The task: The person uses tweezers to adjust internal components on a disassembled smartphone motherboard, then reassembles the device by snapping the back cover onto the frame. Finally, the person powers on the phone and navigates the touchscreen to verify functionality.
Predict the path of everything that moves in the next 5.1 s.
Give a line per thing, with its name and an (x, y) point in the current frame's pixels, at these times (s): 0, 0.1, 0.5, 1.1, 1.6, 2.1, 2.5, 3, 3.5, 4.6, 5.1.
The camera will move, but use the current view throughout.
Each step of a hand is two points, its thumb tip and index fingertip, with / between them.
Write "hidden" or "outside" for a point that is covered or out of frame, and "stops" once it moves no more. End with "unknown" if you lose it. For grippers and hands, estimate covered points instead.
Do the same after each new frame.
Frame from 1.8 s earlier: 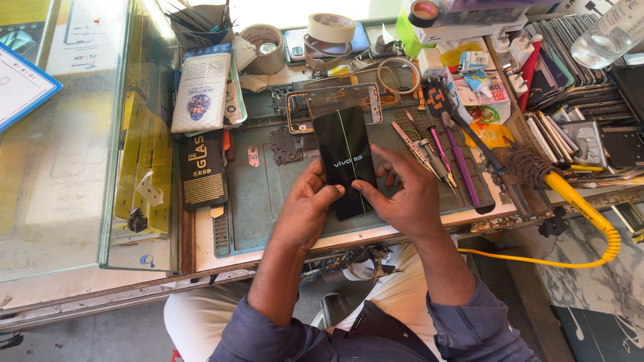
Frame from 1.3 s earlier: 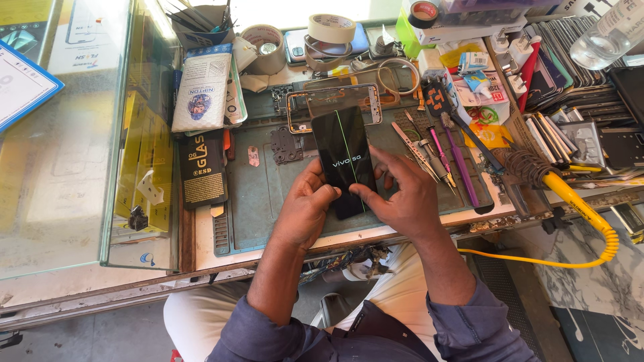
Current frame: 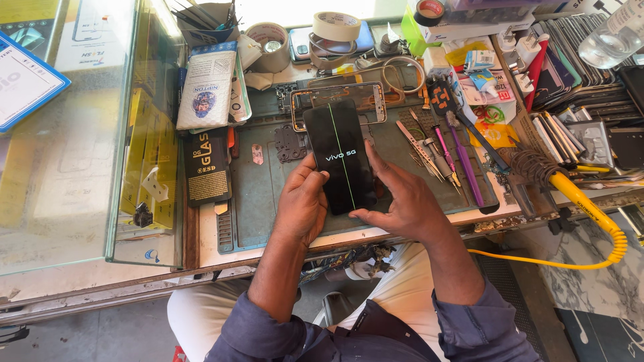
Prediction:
black Vivo smartphone: (340, 157) (340, 157) (341, 157) (347, 162) (347, 162) (348, 162) (347, 162) (348, 163) (347, 162) (349, 167) (346, 161)
left hand: (327, 174)/(336, 145) (327, 173)/(336, 145) (327, 175)/(339, 147) (333, 180)/(343, 156) (334, 182)/(342, 155) (334, 182)/(342, 153) (319, 159)/(340, 153) (313, 157)/(341, 152) (311, 155)/(341, 151) (305, 147)/(346, 148) (305, 148)/(339, 149)
right hand: (352, 219)/(369, 139) (351, 219)/(369, 138) (351, 217)/(369, 139) (367, 182)/(375, 152) (377, 175)/(380, 165) (377, 176)/(379, 166) (375, 189)/(373, 181) (375, 171)/(374, 134) (377, 181)/(367, 157) (371, 189)/(357, 173) (391, 177)/(376, 159)

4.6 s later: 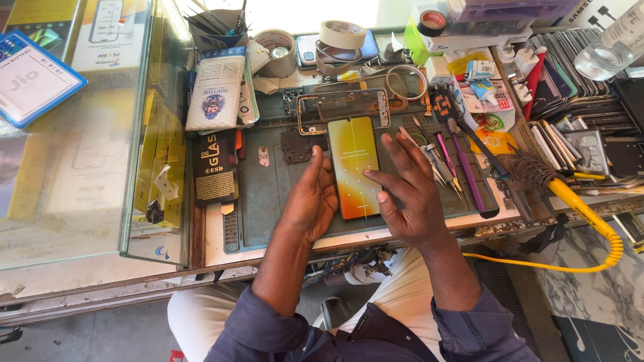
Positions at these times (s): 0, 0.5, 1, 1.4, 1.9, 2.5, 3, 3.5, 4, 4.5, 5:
black Vivo smartphone: (355, 168) (352, 162) (351, 157) (301, 142) (351, 160) stops
left hand: (313, 148)/(352, 150) (313, 149)/(345, 151) (303, 145)/(344, 144) (255, 158)/(285, 123) (291, 146)/(342, 133) (288, 147)/(341, 134) (288, 147)/(339, 136) (295, 145)/(341, 135) (301, 148)/(342, 136) stops
right hand: (378, 189)/(364, 173) (398, 178)/(383, 160) (392, 179)/(381, 162) (395, 178)/(384, 160) (359, 210)/(352, 170) (360, 207)/(354, 195) (383, 182)/(377, 184) (407, 175)/(391, 167) (359, 200)/(346, 169) (373, 201)/(360, 197) (366, 201)/(351, 169)

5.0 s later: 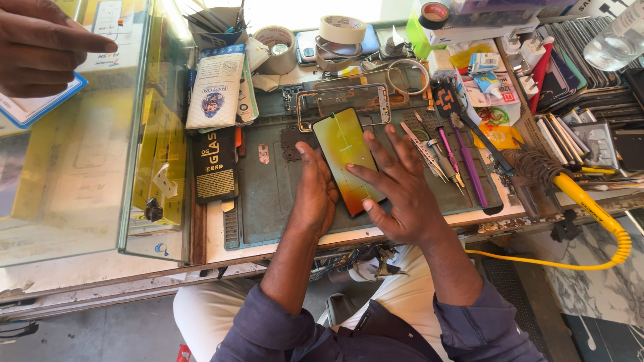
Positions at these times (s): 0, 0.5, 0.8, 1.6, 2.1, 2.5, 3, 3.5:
right hand: (363, 200)/(348, 168) (367, 203)/(353, 192) (374, 193)/(365, 194) (395, 181)/(378, 169) (371, 188)/(355, 177) (377, 191)/(367, 193) (376, 187)/(362, 179) (358, 198)/(341, 168)

